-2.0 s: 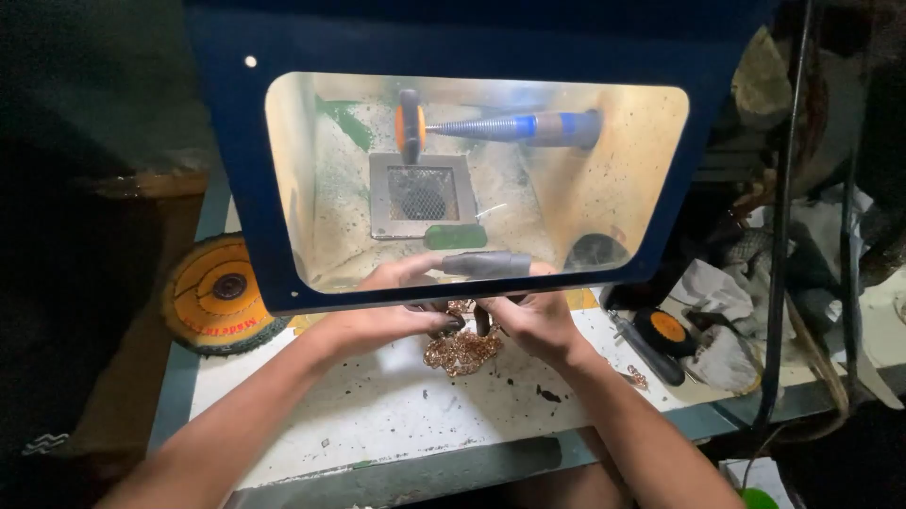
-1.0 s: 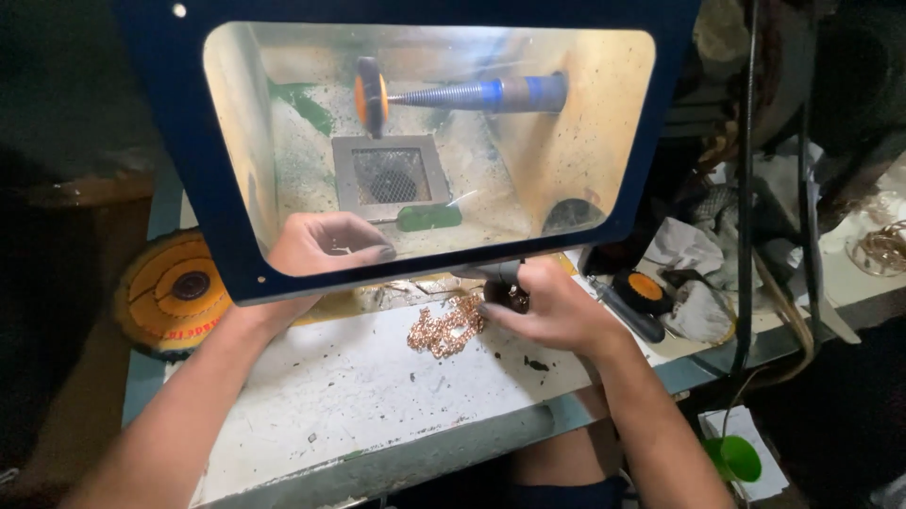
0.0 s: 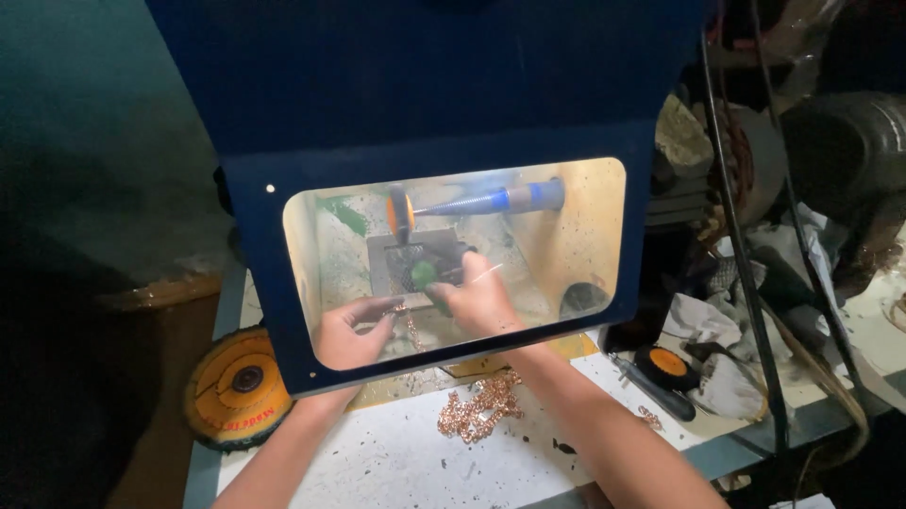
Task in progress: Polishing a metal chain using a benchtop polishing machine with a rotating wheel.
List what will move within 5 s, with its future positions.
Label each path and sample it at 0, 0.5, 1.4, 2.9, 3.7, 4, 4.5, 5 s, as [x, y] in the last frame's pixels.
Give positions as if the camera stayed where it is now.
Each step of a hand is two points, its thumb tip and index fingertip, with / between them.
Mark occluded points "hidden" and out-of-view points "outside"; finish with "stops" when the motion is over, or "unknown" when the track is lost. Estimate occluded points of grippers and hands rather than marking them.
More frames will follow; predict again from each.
green polishing compound bar: [423, 274] [410, 274] [395, 277] hidden [465, 307] stops
rose-gold link chain: [408, 322] [398, 314] hidden [416, 314] [454, 380] [454, 390] [446, 398] [446, 396]
rose-gold bracelet with curved plate: [648, 418] [648, 418] [648, 418] [648, 418] [648, 418] [648, 418] [615, 423] [624, 399]
left hand: [396, 316]/[399, 297] [387, 314]/[392, 295] [388, 316]/[387, 296] [400, 311]/[399, 298] [425, 371]/[423, 363] [434, 388]/[438, 383] stops
right hand: [417, 290]/[428, 277] [402, 268]/[425, 217] [392, 274]/[429, 221] [424, 311]/[398, 282] [501, 398]/[493, 370] [527, 426]/[515, 396] [638, 452]/[671, 438] [665, 412]/[687, 362]

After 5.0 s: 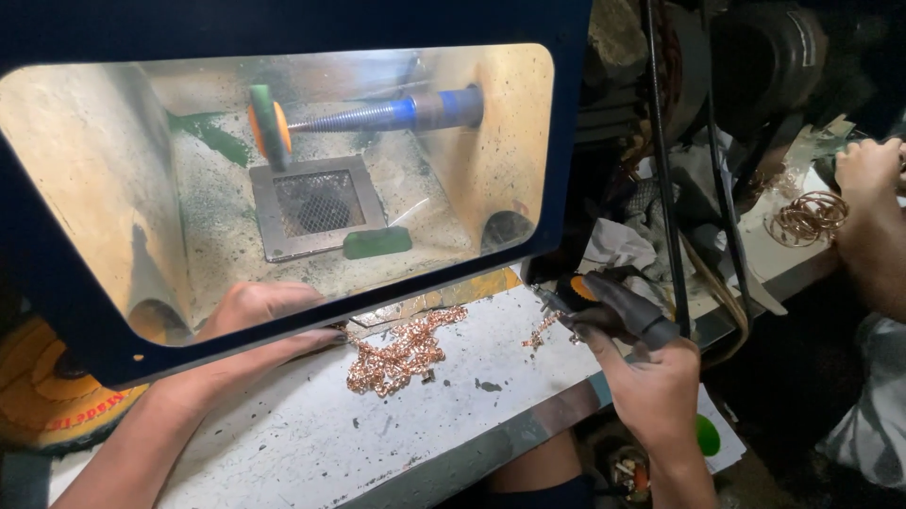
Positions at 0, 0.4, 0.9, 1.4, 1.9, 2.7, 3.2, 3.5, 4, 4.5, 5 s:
rose-gold link chain: [355, 345] [357, 342] [354, 340] [352, 338] [356, 330] [304, 273] [319, 262] [322, 267] [314, 271] [308, 265] [305, 263]
rose-gold bracelet with curved plate: [546, 328] [530, 323] [521, 336] [527, 334] [529, 333] stops
left hand: [338, 335]/[338, 328] [337, 330]/[324, 338] [337, 328]/[315, 341] [339, 327]/[330, 335] [342, 323]/[341, 328] [299, 248]/[293, 225] [305, 260]/[297, 243] [299, 259]/[292, 237] [307, 273]/[288, 242] stops
right hand: [585, 336]/[608, 285] [531, 356]/[563, 337] [538, 357]/[552, 320] [553, 346]/[573, 340] [562, 324]/[577, 328] [273, 248]/[271, 206] [313, 235]/[292, 201] [313, 238]/[296, 208] [323, 263]/[301, 220] [315, 262]/[296, 216] [308, 265]/[294, 219]

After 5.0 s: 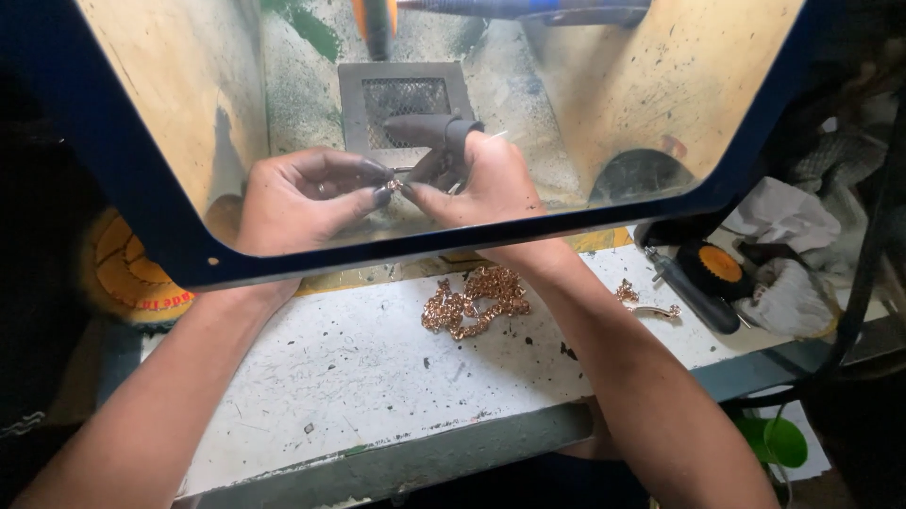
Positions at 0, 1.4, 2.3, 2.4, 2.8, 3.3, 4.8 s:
rose-gold link chain: [394, 185] [405, 214] [407, 411] [402, 411] [416, 405] [416, 405] [428, 394]
left hand: [392, 193]/[382, 159] [393, 220]/[399, 195] [326, 468]/[351, 434] [333, 478]/[347, 441] [371, 495]/[379, 460] [402, 495]/[397, 443] [412, 498]/[413, 429]
right hand: [398, 188]/[388, 130] [422, 200]/[398, 161] [473, 403]/[458, 341] [484, 403]/[480, 353] [505, 410]/[505, 368] [501, 397]/[499, 314] [509, 400]/[503, 333]

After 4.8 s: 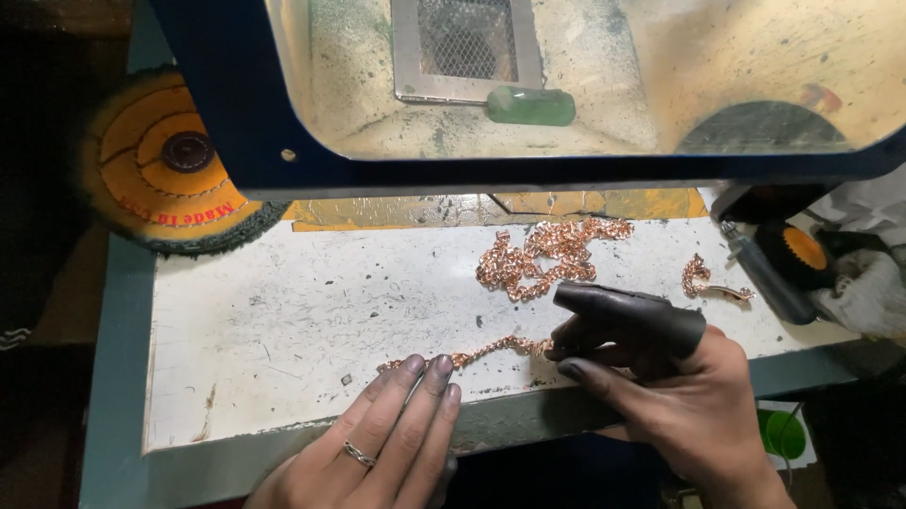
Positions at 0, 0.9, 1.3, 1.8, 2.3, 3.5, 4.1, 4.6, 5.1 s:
green polishing compound bar: [531, 106] [531, 106] [531, 106] [531, 106] [531, 106] [531, 106] [531, 106] [521, 104] [511, 101]
rose-gold link chain: [478, 353] [460, 355] [478, 339] [464, 355] [463, 369] [489, 354] [481, 356] [485, 353] [478, 299]
left hand: [459, 465]/[460, 390] [444, 463]/[455, 389] [458, 463]/[456, 386] [441, 469]/[453, 387] [457, 464]/[457, 390] [447, 459]/[456, 387] [377, 371]/[388, 343] [387, 364]/[384, 345] [422, 220]/[434, 196]
right hand: [569, 369]/[569, 295] [504, 413]/[482, 347] [550, 375]/[564, 264] [500, 423]/[481, 347] [552, 365]/[554, 297] [595, 358]/[609, 335] [602, 266]/[610, 211] [532, 112]/[526, 113] [500, 103]/[510, 103]

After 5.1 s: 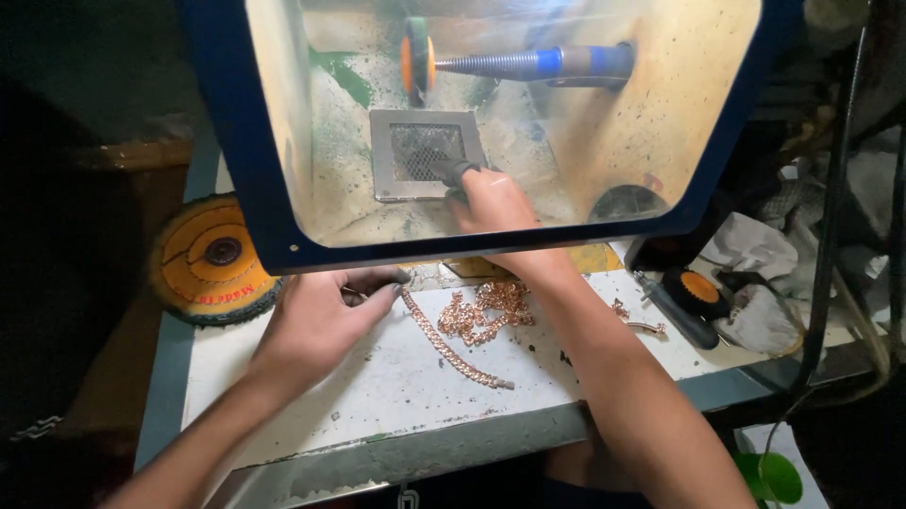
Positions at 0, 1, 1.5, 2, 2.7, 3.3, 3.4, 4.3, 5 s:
green polishing compound bar: [456, 199] [495, 192] stops
rose-gold link chain: [440, 348] [434, 330] [430, 329] [430, 330] [413, 279] [407, 201] [414, 199] [417, 117] [417, 114]
left hand: [391, 289]/[402, 271] [391, 260]/[404, 256] [396, 253]/[405, 244] [395, 257]/[406, 245] [385, 258]/[394, 233] [384, 158]/[390, 138] [389, 148]/[391, 131] [408, 119]/[407, 101] [407, 115]/[410, 104]
right hand: [451, 200]/[460, 200] [509, 311]/[530, 305] [655, 207]/[713, 215] [641, 216]/[703, 233] [418, 270]/[444, 194] [389, 170]/[384, 173] [398, 160]/[392, 175] [416, 113]/[400, 112] [417, 116]/[404, 133]

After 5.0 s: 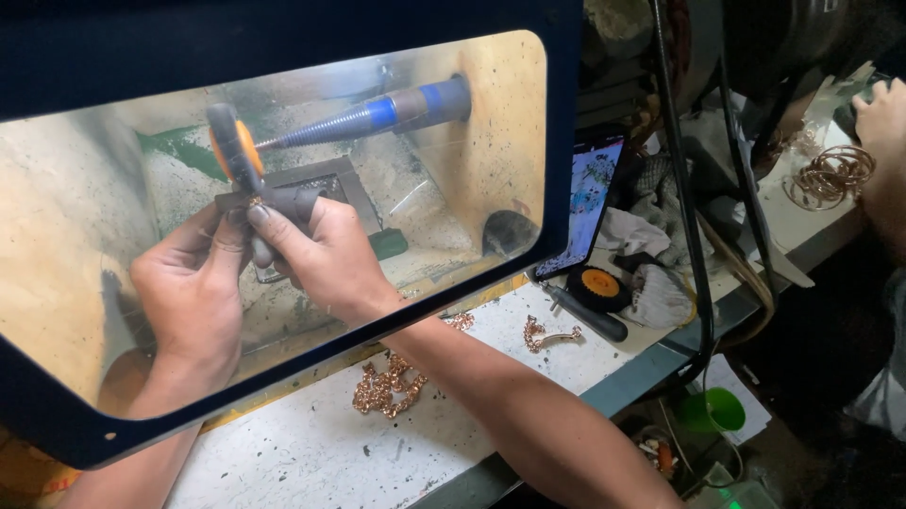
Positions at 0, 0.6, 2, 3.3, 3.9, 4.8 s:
rose-gold link chain: [256, 205] [254, 207] [257, 212] [249, 210] [271, 247] [256, 215]
left hand: [244, 209]/[249, 192] [239, 205]/[255, 212] [236, 207]/[239, 198] [228, 200]/[235, 191] [227, 202]/[235, 190] [211, 199]/[215, 185]
right hand: [253, 211]/[246, 231] [251, 216]/[242, 222] [250, 222]/[236, 222] [242, 212]/[230, 226] [246, 216]/[232, 227] [268, 221]/[279, 226]

